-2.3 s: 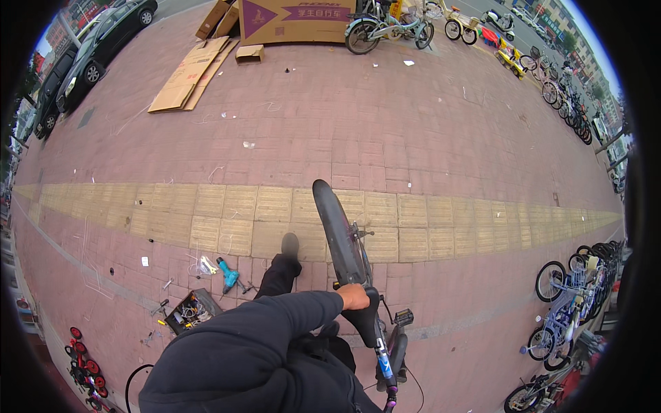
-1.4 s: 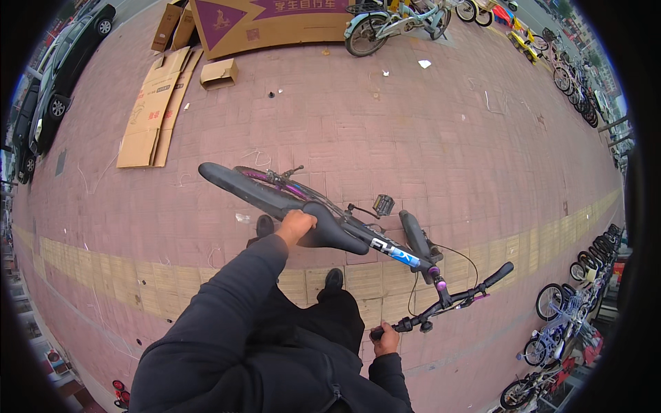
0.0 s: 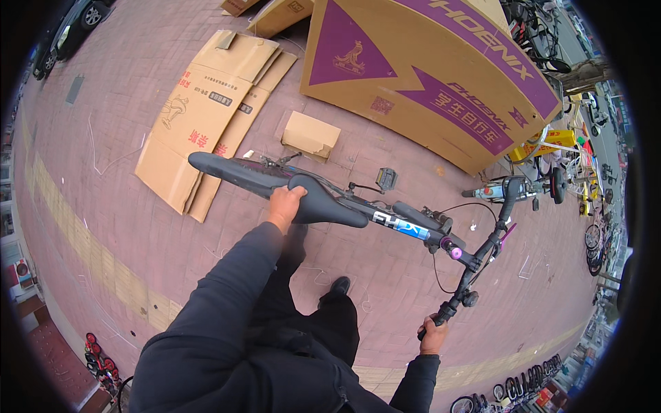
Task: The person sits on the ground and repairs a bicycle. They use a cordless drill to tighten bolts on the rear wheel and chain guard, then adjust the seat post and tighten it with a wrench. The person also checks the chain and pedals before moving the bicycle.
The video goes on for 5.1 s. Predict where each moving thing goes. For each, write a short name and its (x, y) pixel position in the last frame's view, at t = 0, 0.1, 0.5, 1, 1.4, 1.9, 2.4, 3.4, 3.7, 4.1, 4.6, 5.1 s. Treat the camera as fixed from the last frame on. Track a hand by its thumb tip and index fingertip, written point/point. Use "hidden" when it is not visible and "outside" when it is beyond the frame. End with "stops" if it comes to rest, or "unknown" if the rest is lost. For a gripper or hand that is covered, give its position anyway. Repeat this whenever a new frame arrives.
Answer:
black and purple bicycle: (364, 210) (364, 209) (351, 213) (360, 210) (361, 237) (355, 230) (360, 244) (359, 235) (356, 233) (354, 212) (350, 193) (353, 191)
left hand: (299, 194)/(301, 193) (299, 195)/(301, 193) (297, 200)/(298, 199) (298, 170)/(296, 173) (258, 140)/(254, 142) (258, 156)/(257, 156) (264, 142)/(265, 143) (256, 127)/(254, 128) (264, 129)/(260, 128) (261, 135)/(260, 128) (277, 163)/(279, 150) (291, 171)/(295, 165)
right hand: (428, 317)/(428, 318) (426, 309)/(428, 309) (418, 310)/(418, 311) (437, 299)/(438, 298) (439, 309)/(440, 309) (437, 318)/(439, 318) (436, 316)/(437, 317) (436, 312)/(437, 312) (435, 308)/(436, 309) (437, 291)/(437, 293) (434, 284)/(437, 287) (453, 285)/(461, 285)

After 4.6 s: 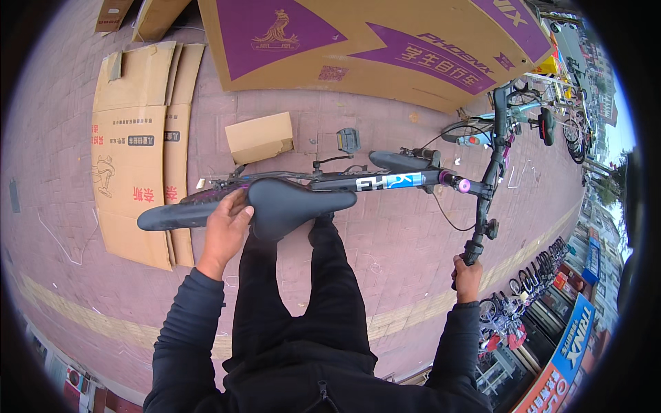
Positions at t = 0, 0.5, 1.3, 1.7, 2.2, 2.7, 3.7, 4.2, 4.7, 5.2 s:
black and purple bicycle: (328, 184) (331, 180) (326, 151) (326, 145) (332, 152) (320, 161) (305, 162) (310, 161) (312, 163) (306, 161)
left hand: (248, 210)/(240, 190) (267, 210)/(266, 199) (255, 194)/(252, 184) (244, 181)/(245, 175) (175, 195)/(179, 191) (183, 165)/(180, 165) (204, 159)/(208, 157) (206, 163)/(209, 160) (213, 163)/(214, 162) (211, 166)/(215, 165)
right hand: (457, 256)/(460, 257) (474, 248)/(480, 244) (500, 194)/(508, 189) (509, 192)/(528, 179) (372, 248)/(379, 230) (347, 268)/(351, 261) (262, 171)/(291, 156) (269, 174)/(300, 179) (280, 189)/(305, 188) (278, 186)/(299, 182)

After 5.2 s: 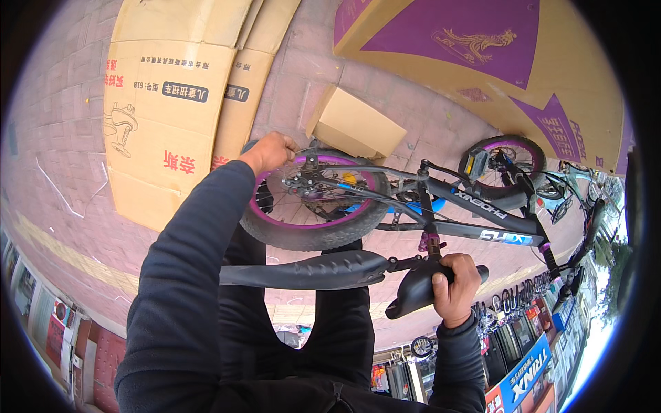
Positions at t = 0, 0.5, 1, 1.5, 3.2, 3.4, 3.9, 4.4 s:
black and purple bicycle: (428, 202) (415, 213) (393, 186) stops
right hand: (433, 273)/(445, 263) (362, 182)/(362, 170) (315, 149)/(319, 149) (313, 174)/(317, 174) (303, 157)/(303, 159) (303, 157)/(302, 160) (302, 159)/(302, 162) (305, 168)/(312, 170)

